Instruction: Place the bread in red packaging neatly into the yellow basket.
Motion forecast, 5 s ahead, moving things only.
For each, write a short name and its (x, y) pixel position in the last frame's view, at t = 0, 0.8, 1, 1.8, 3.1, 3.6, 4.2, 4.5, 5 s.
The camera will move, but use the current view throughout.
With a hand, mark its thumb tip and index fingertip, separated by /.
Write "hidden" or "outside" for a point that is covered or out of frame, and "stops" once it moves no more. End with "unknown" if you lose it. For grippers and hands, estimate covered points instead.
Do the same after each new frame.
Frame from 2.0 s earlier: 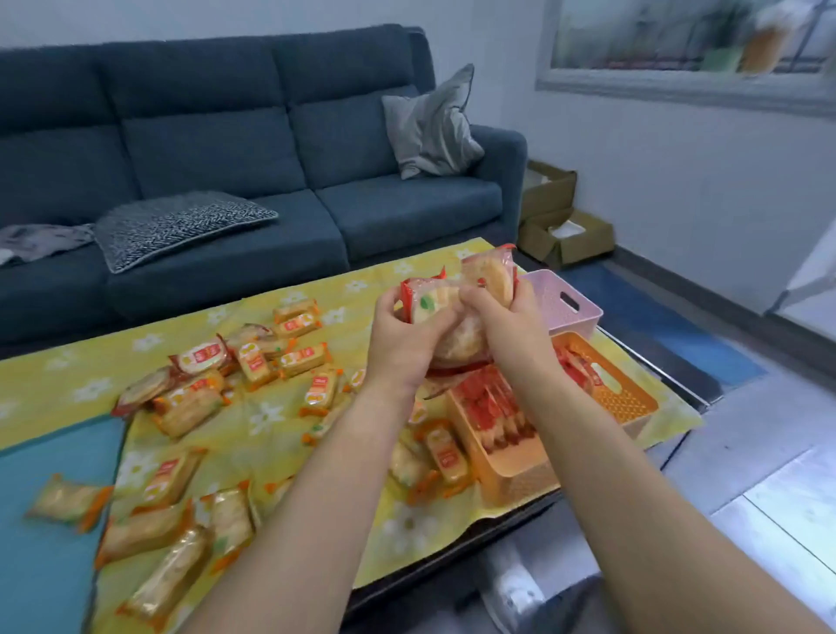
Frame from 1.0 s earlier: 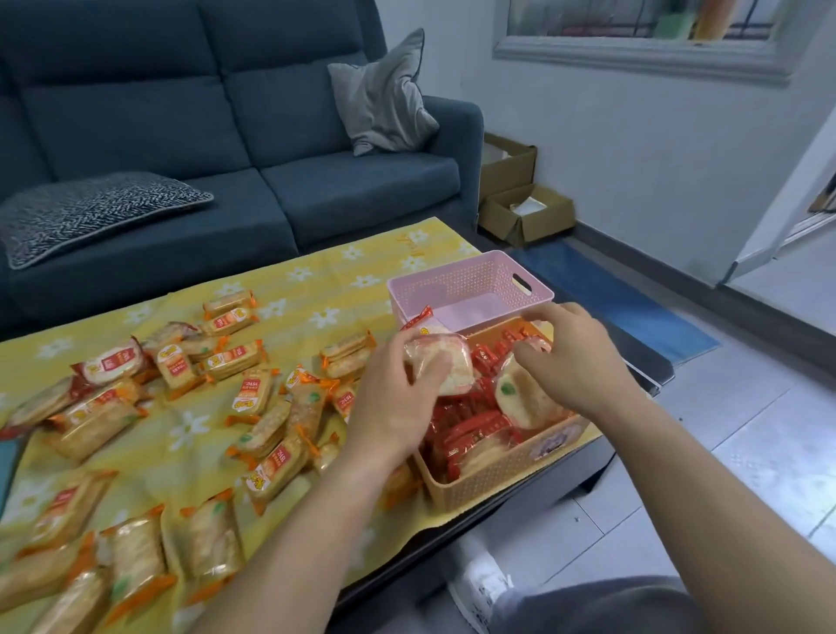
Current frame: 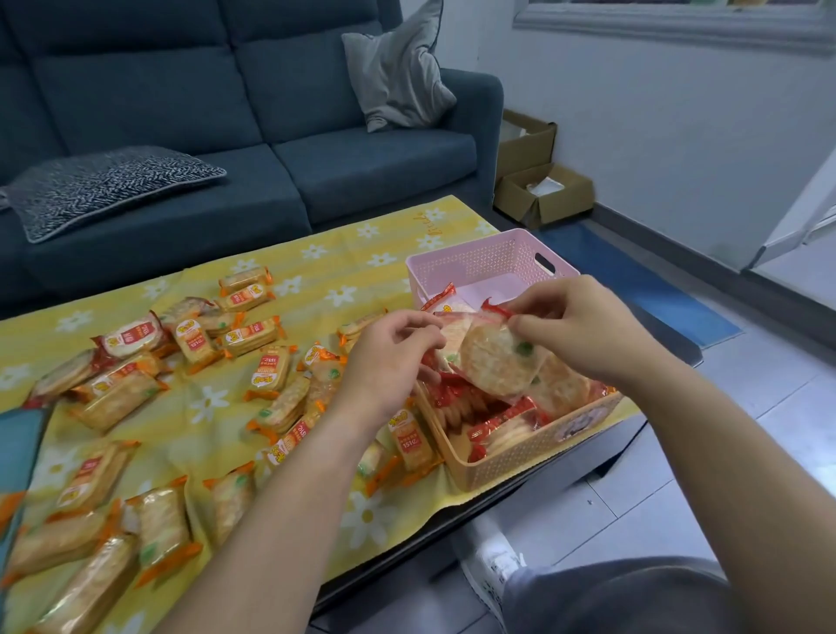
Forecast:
round bread in red wrapper: (500, 356) (464, 419) (459, 417) (456, 421) (458, 433) hidden hidden hidden hidden
round bread in red wrapper: (507, 429) (504, 435) (498, 436) (489, 403) (472, 421) hidden hidden hidden hidden
round bread in red wrapper: (559, 386) (559, 386) (559, 386) hidden (531, 385) (527, 389) (503, 413) (491, 434) hidden
round bread in red wrapper: (455, 340) (455, 340) (455, 340) (455, 340) (455, 340) (455, 340) (455, 340) (455, 340) (480, 347)
left hand: (432, 331)/(445, 329) (457, 375)/(452, 374) (448, 371)/(448, 372) (441, 366)/(442, 376) (489, 402)/(466, 359) (513, 431)/(481, 375) (481, 406)/(474, 380) (470, 404)/(464, 410) (460, 356)/(441, 336)
right hand: (512, 320)/(502, 322) (504, 410)/(482, 415) (501, 409)/(487, 423) (492, 365)/(497, 383) (547, 355)/(557, 367) (497, 329)/(525, 353) (485, 392)/(492, 408) (463, 405)/(484, 436) (501, 358)/(516, 379)

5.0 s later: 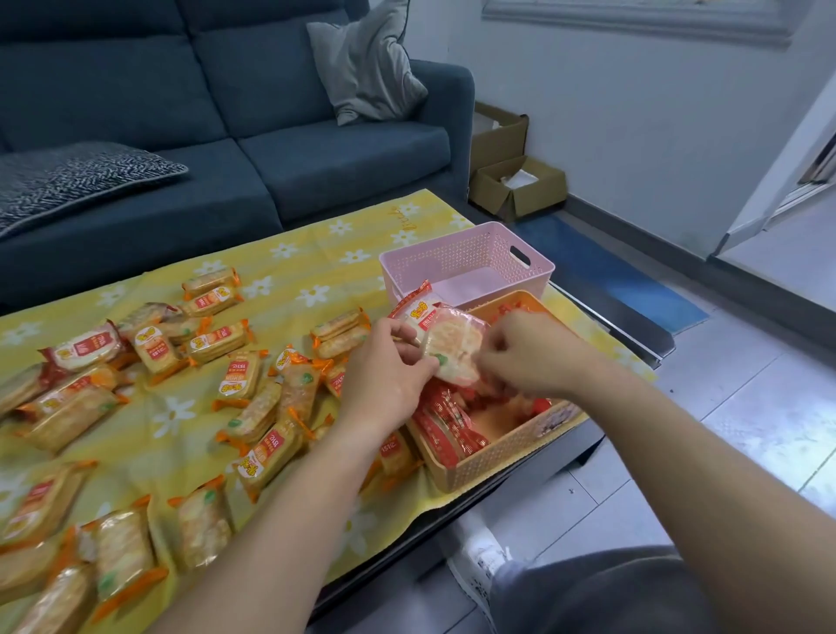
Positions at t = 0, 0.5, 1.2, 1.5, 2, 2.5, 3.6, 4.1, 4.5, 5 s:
round bread in red wrapper: (453, 346) (504, 368) (476, 416) hidden hidden hidden hidden hidden hidden hidden
round bread in red wrapper: (418, 311) (431, 323) (452, 331) (511, 371) (505, 389) (503, 409) hidden hidden hidden hidden
round bread in red wrapper: hidden hidden (552, 381) (550, 384) (545, 388) (541, 391) (533, 339) (510, 383) (507, 401) hidden
round bread in red wrapper: hidden hidden (569, 386) (569, 386) (569, 386) (569, 386) (569, 386) (562, 382) (557, 379) (546, 379)
left hand: (436, 354)/(416, 335) (412, 308)/(388, 280) (448, 317)/(427, 297) (507, 371)/(504, 337) (459, 390)/(484, 390) (471, 394)/(494, 399) (480, 364)/(496, 350) (482, 358)/(508, 337) (486, 381)/(502, 381) (489, 388)/(510, 392)
right hand: (478, 355)/(494, 376) (508, 345)/(508, 342) (508, 293)/(501, 315) (508, 323)/(511, 354) (512, 353)/(515, 366) (531, 358)/(522, 374) (556, 329)/(554, 325) (524, 409)/(527, 384) (555, 355)/(540, 348) (522, 362)/(530, 355)

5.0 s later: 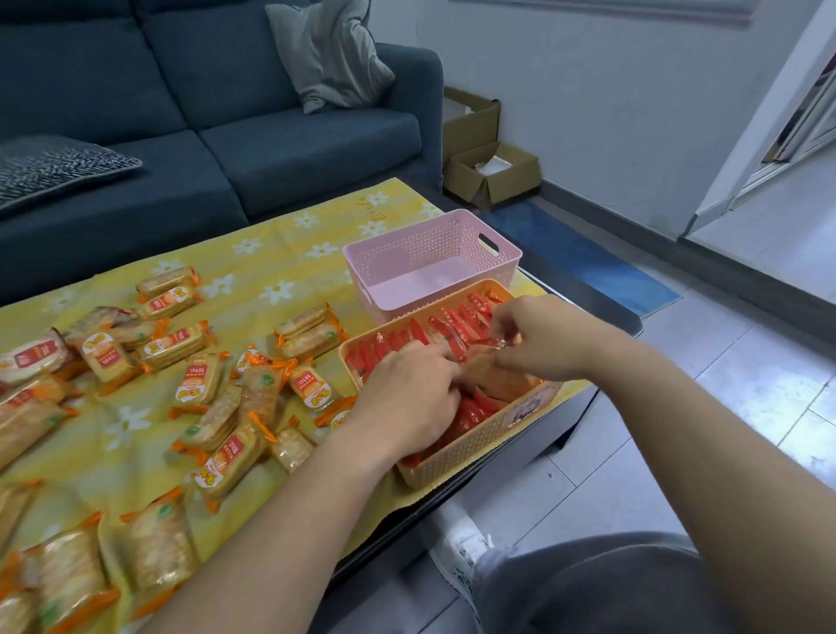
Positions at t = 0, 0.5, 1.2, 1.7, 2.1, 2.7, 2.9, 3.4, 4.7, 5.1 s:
round bread in red wrapper: (496, 373) (479, 391) hidden hidden hidden hidden hidden hidden hidden hidden
round bread in red wrapper: outside outside outside outside outside outside outside outside (197, 435) hidden
round bread in red wrapper: (29, 359) (29, 359) (29, 359) (29, 359) (29, 359) (29, 359) (23, 376) (10, 394) (138, 418) (278, 365)
round bread in red wrapper: (98, 323) (98, 323) (98, 323) (98, 323) (98, 323) (46, 322) (42, 330) (46, 330) (172, 351) (425, 317)
round bread in red wrapper: hidden hidden hidden hidden hidden outside outside outside (192, 468) (273, 440)
oblong bread in yellow wrapper: (227, 460) (227, 460) (230, 456) (225, 479) stops
oblong bread in yellow wrapper: (11, 435) (11, 435) (11, 435) (11, 435) (11, 435) (11, 435) (11, 435) (51, 456) (62, 461) (62, 461)
left hand: (453, 381)/(476, 384) (443, 380)/(470, 381) (216, 443)/(231, 413) (116, 473)/(140, 460) outside outside outside outside (145, 368)/(174, 366) (367, 322)/(322, 309)
right hand: (486, 353)/(495, 345) (473, 376)/(492, 376) (283, 417)/(286, 390) (175, 416)/(167, 409) (97, 383)/(77, 355) (41, 359)/(76, 320) (49, 349)/(59, 333) (55, 346)/(43, 329) (167, 380)/(134, 404) (401, 328)/(418, 288)

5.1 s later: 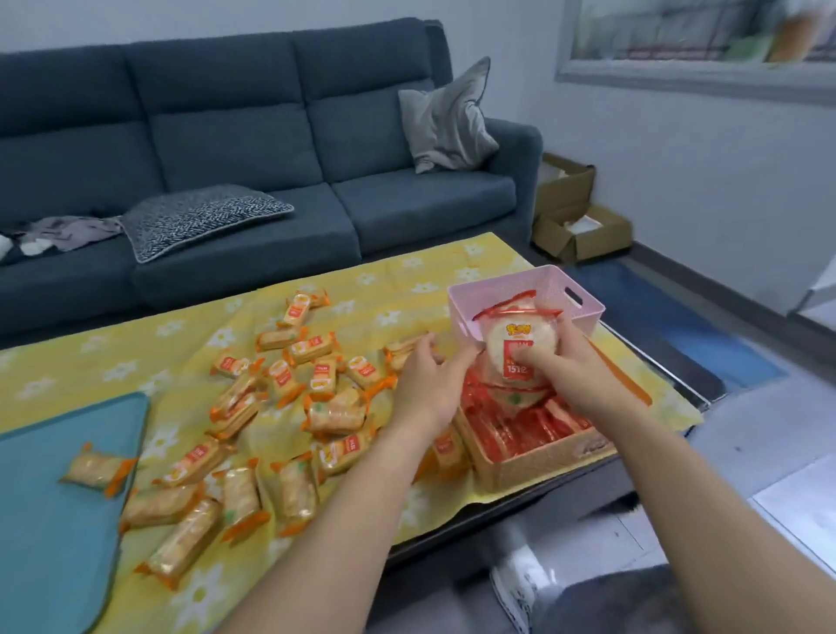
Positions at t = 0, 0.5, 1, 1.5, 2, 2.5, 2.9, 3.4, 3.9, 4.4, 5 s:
round bread in red wrapper: (424, 359) (511, 341) (521, 337) (534, 331) (534, 331) (534, 331) (534, 331) (525, 346) (524, 350) (523, 331) (529, 331)
round bread in red wrapper: (520, 346) (509, 383) (550, 344) (596, 380) (572, 407) hidden hidden hidden hidden hidden hidden
round bread in red wrapper: (409, 412) (469, 403) (527, 395) (513, 387) (519, 388) (541, 372) (609, 345) (625, 365) (605, 389) (605, 372) (601, 378)
left hand: (478, 343)/(440, 331) (510, 386)/(487, 360) (562, 351)/(542, 341) (529, 389)/(491, 349) (519, 372)/(505, 359) (544, 361)/(526, 353) (557, 347)/(577, 338) (514, 362)/(498, 333) (528, 377)/(492, 352) (503, 348)/(476, 318) (512, 351)/(486, 322)
right hand: (504, 350)/(517, 324) (543, 345)/(534, 336) (543, 320)/(541, 315) (595, 357)/(591, 371) (561, 393)/(582, 403) (577, 317)/(569, 329) (601, 335)/(600, 337) (654, 364)/(614, 361) (599, 377)/(592, 370) (613, 363)/(600, 342) (585, 368)/(600, 359)

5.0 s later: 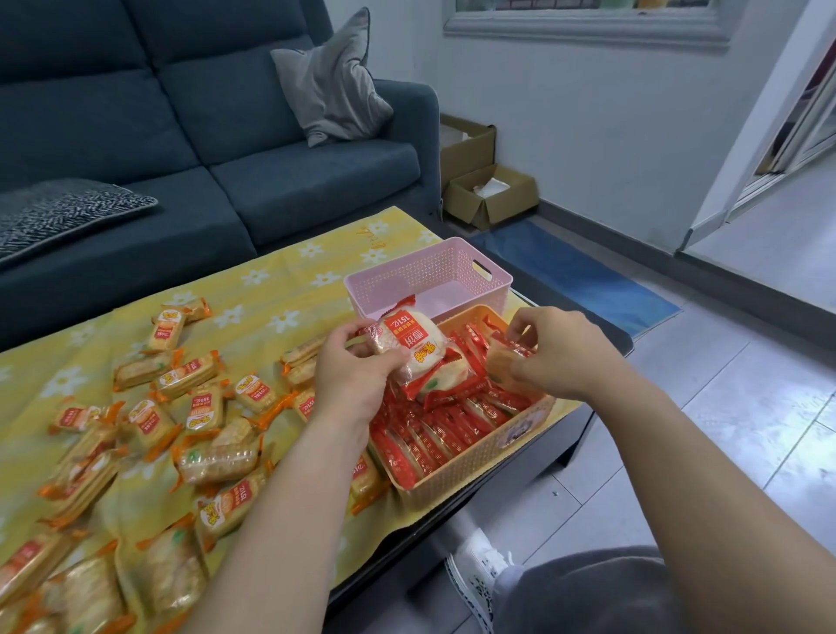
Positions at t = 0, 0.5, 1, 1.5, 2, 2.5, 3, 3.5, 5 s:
orange-yellow plastic basket: (452, 408) (452, 408) (452, 408) (452, 408) (452, 408) (452, 408) (452, 408) (452, 408) (445, 376)
round bread in red wrapper: (447, 375) (447, 375) (446, 371) (445, 368) (445, 365) (445, 346) (540, 314) (539, 347) hidden
round bread in red wrapper: (409, 337) (413, 339) (450, 339) (549, 318) (526, 352) (516, 371) hidden hidden hidden
round bread in red wrapper: (509, 366) (505, 379) (507, 391) hidden hidden hidden hidden hidden hidden
left hand: (411, 350)/(378, 320) (412, 351)/(378, 322) (440, 350)/(416, 321) (477, 342)/(481, 319) (445, 367)/(422, 323) (444, 342)/(407, 315) (487, 346)/(477, 314) (521, 392)/(512, 363) (368, 408)/(370, 407)
right hand: (493, 356)/(507, 342) (497, 380)/(507, 375) (527, 318)/(515, 333) (538, 297)/(530, 294) (521, 339)/(518, 330) (511, 373)/(521, 380) (535, 312)/(538, 291) (533, 329)/(537, 332) (542, 310)/(535, 333)

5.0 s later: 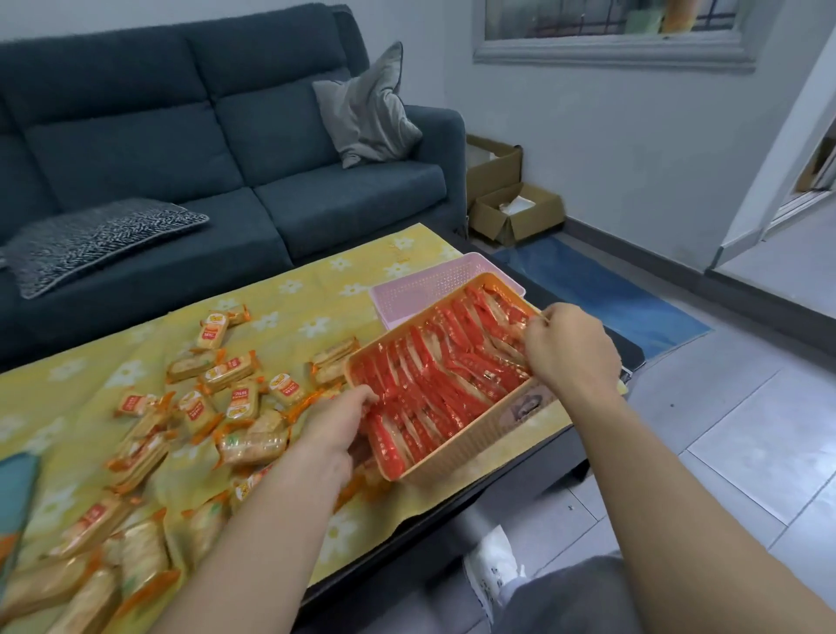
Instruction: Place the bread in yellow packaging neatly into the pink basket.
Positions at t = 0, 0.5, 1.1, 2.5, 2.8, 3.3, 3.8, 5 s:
orange-yellow plastic basket: (453, 376) (278, 345) (319, 251) (404, 291) stops
pink plastic basket: (438, 290) (438, 290) (465, 333) (471, 351) stops
oblong bread in yellow wrapper: (264, 482) (264, 482) (264, 482) hidden (225, 487) (190, 495) (204, 479) (432, 362)
oblong bread in yellow wrapper: hidden (376, 463) (376, 463) (338, 472) (275, 459) (239, 444) (225, 450) hidden
oblong bread in yellow wrapper: (324, 466) (324, 466) (324, 466) (297, 488) (258, 468) (196, 436) (183, 442) (408, 362)
oblong bread in yellow wrapper: (337, 409) (337, 409) (337, 409) (337, 409) (328, 407) (263, 390) (264, 430) (460, 361)
left hand: (382, 402)/(384, 401) (197, 361)/(199, 373) (287, 279)/(287, 281) (320, 493)/(316, 451) (277, 491)/(259, 446) (207, 460)/(192, 456) (214, 455)/(207, 449) (406, 361)/(365, 347)
right hand: (543, 318)/(537, 339) (398, 309)/(391, 326) (409, 356)/(410, 353) (319, 399)/(352, 399) (313, 443)/(340, 406) (253, 416)/(260, 380) (240, 481)/(278, 433) (462, 339)/(473, 339)

